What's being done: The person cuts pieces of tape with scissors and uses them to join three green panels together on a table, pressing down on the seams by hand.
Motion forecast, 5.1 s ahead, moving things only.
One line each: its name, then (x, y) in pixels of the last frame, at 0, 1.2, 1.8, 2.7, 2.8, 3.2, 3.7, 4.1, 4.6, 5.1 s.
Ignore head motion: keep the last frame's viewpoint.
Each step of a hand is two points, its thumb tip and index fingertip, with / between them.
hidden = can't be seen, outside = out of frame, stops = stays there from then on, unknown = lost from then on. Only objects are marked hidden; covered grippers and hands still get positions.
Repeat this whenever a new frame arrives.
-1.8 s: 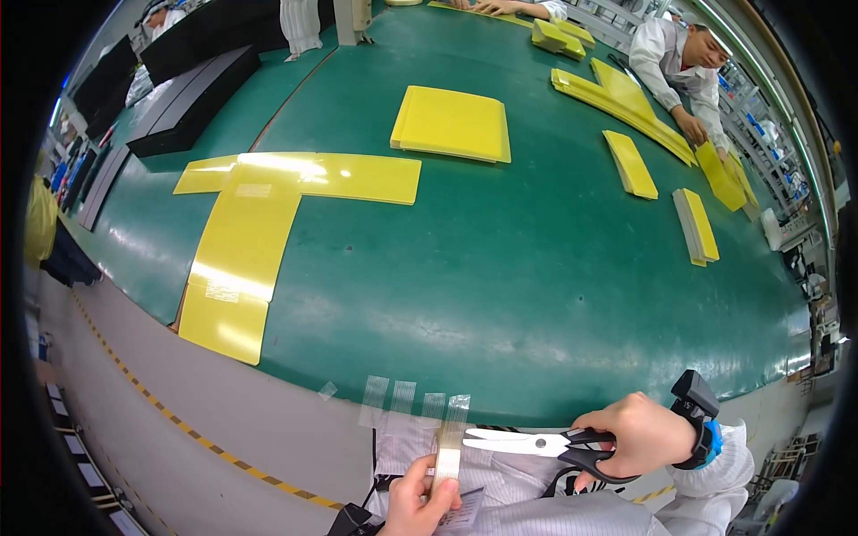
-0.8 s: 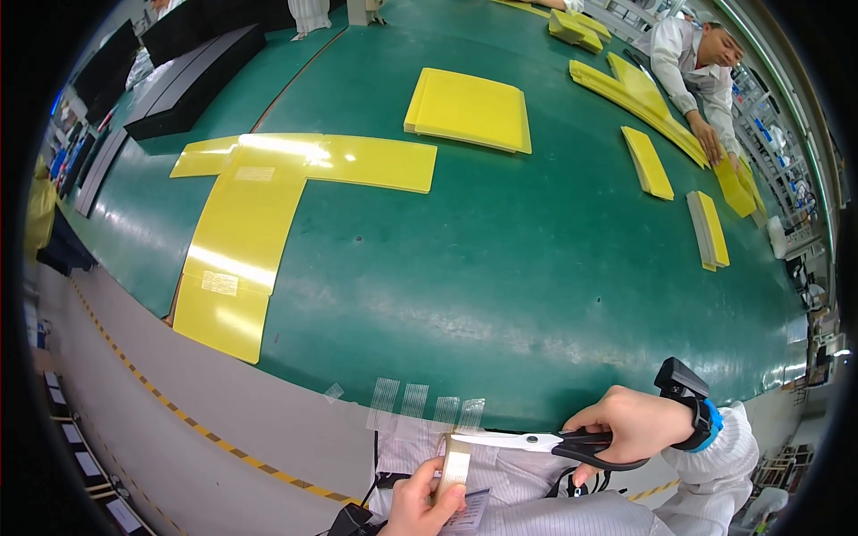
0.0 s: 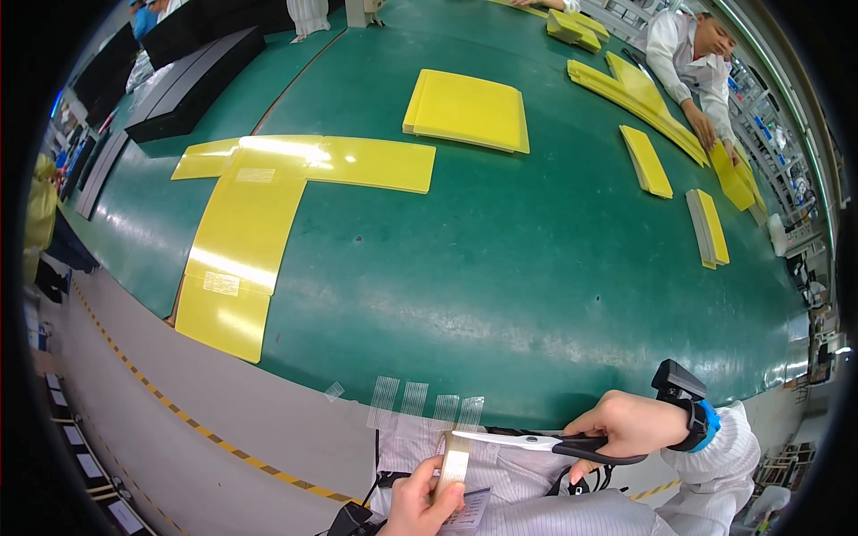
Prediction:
black-handled scissors: (542, 444) (488, 450) (533, 74) (510, 57) stops
roll of tape: (453, 468) outside (109, 190) (340, 99) (342, 98) (348, 81) stops
large square yellow-green panel: (468, 109) (468, 109) (468, 109) (468, 109) (468, 109) (468, 109) (468, 109) (468, 109) (468, 109) (617, 195)
left hand: (459, 482)/(458, 455) outside (147, 239)/(137, 199) (345, 127)/(344, 113) (346, 126)/(347, 112) (334, 121)/(315, 96) unknown
right hand: (566, 482)/(586, 455) (507, 498)/(511, 423) (534, 95)/(541, 84) (528, 84)/(528, 78) (561, 118)/(559, 113) (696, 255)/(696, 239) (683, 234)/(695, 215) (687, 224)/(696, 211) (497, 199)/(483, 162) (636, 277)/(631, 254)

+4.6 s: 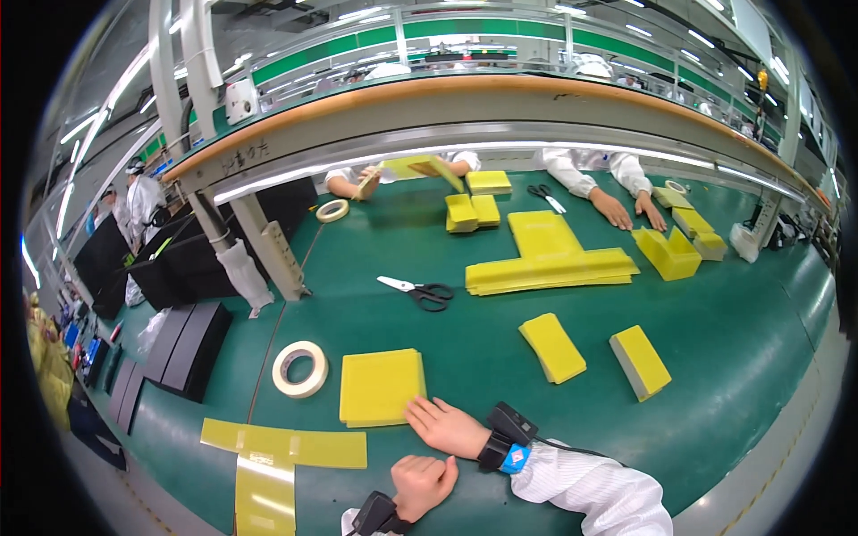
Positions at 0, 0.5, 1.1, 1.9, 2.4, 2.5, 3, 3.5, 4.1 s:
large square yellow-green panel: (382, 386) (489, 437) (512, 450) (516, 452) (513, 447) (515, 449) (514, 454) (517, 464) (517, 464)
small rectangular yellow-green panel: (554, 347) (554, 347) (554, 347) (548, 344) (530, 494) (525, 507) (523, 514) (520, 517) (525, 523)
left hand: (452, 460)/(438, 478) (460, 479)/(453, 480) (482, 494)/(491, 465) (484, 498)/(489, 466) (474, 485)/(487, 466) (475, 485)/(488, 467) (476, 493)/(489, 468) (477, 494)/(488, 471) (481, 513)/(485, 475)
right hand: (429, 433)/(409, 410) (548, 463)/(534, 452) (535, 474)/(527, 452) (549, 372)/(569, 343) (566, 507)/(552, 478) (560, 519)/(547, 494) (551, 529)/(537, 513) (550, 531)/(538, 515) (583, 478)/(579, 472)

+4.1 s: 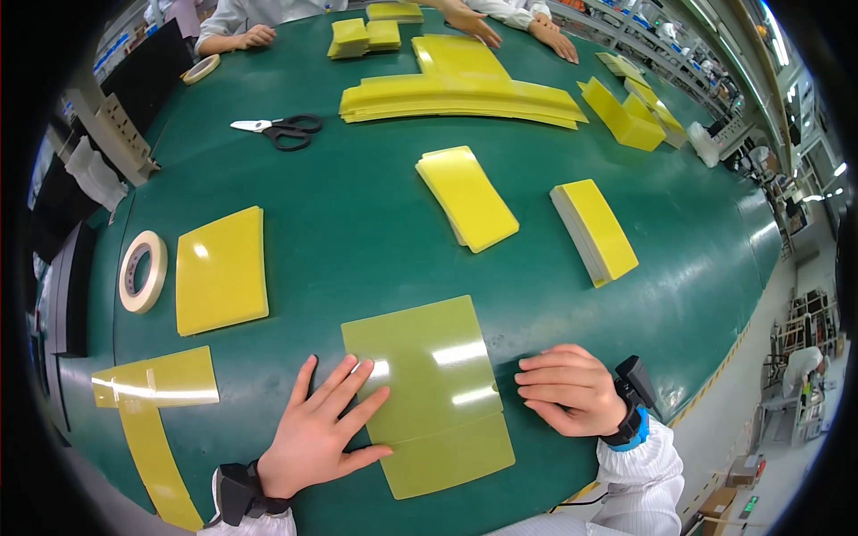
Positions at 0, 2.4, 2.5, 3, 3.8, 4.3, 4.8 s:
small rectangular yellow-green panel: (446, 457) (446, 457) (454, 475) stops
left hand: (388, 451)/(383, 395) (397, 462)/(393, 413) (385, 448)/(392, 411) (387, 450)/(395, 416) (390, 470)/(421, 436) (397, 478)/(427, 442) (392, 471)/(430, 443)
right hand: (526, 402)/(520, 395) (470, 437)/(446, 410) (477, 497)/(456, 481) (477, 498)/(459, 481) (470, 503)/(450, 483) (472, 503)/(453, 485) (482, 498)/(455, 485)

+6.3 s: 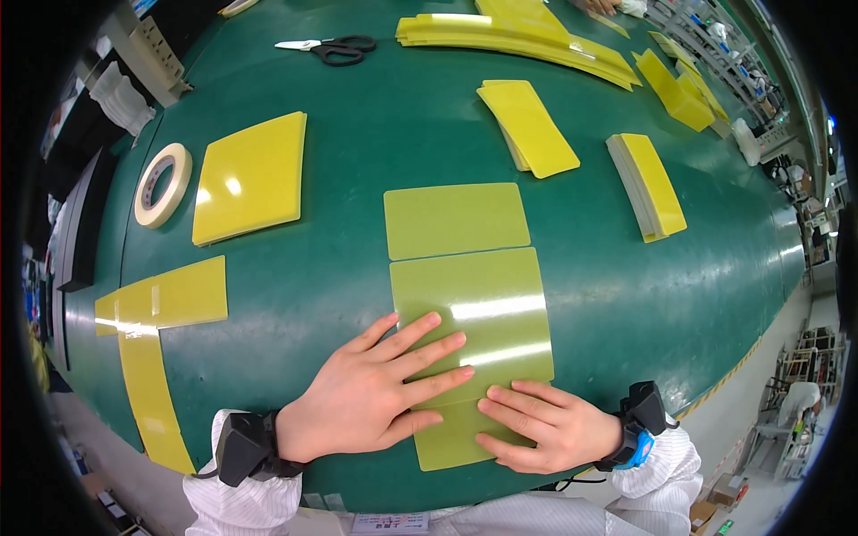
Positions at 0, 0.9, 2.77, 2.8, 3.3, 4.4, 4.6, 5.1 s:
left hand: (434, 412)/(471, 376) (426, 420)/(454, 383) (414, 395)/(464, 375) (415, 395)/(464, 376) (419, 400)/(457, 375) (425, 384)/(443, 356) (425, 381)/(442, 351) (430, 376)/(444, 347)
right hand: (505, 450)/(487, 433) (501, 461)/(481, 440) (508, 456)/(489, 436) (508, 456)/(489, 436) (505, 457)/(485, 438) (505, 458)/(483, 442) (502, 455)/(483, 438) outside

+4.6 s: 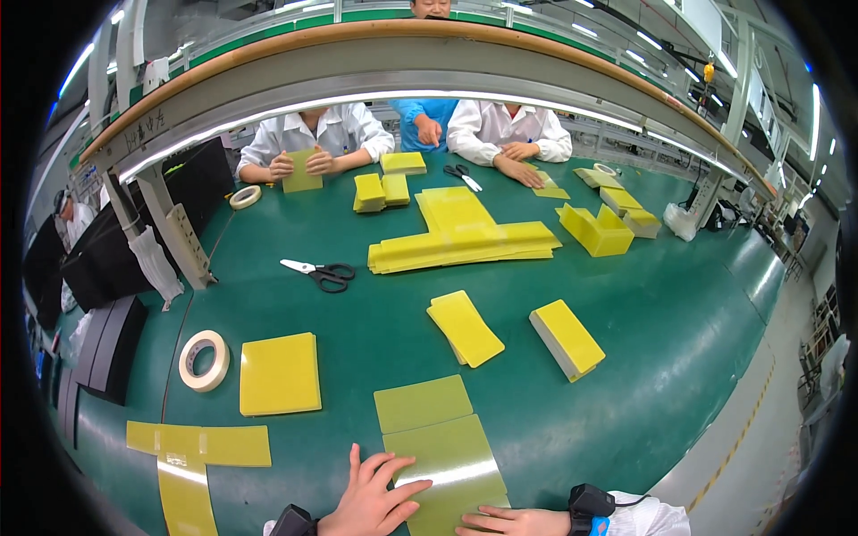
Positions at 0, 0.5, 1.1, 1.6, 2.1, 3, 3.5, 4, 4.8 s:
left hand: (415, 503)/(425, 484) (419, 499)/(425, 481) (408, 501)/(414, 485) (397, 487)/(402, 477) (410, 495)/(417, 477) (419, 514)/(426, 483) stops

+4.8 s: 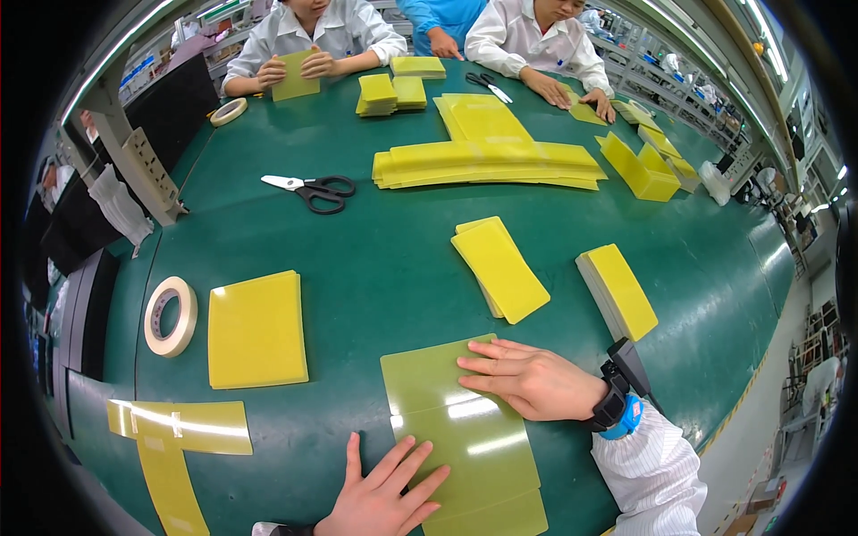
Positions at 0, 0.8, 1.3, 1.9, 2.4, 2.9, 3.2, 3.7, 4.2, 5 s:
right hand: (500, 390)/(468, 377) (519, 352)/(507, 347) (489, 410)/(461, 393) (488, 413)/(462, 393) (530, 345)/(521, 345) (594, 396)/(583, 396) (573, 393)/(572, 390) (516, 489)/(503, 478) (535, 465)/(528, 457) outside

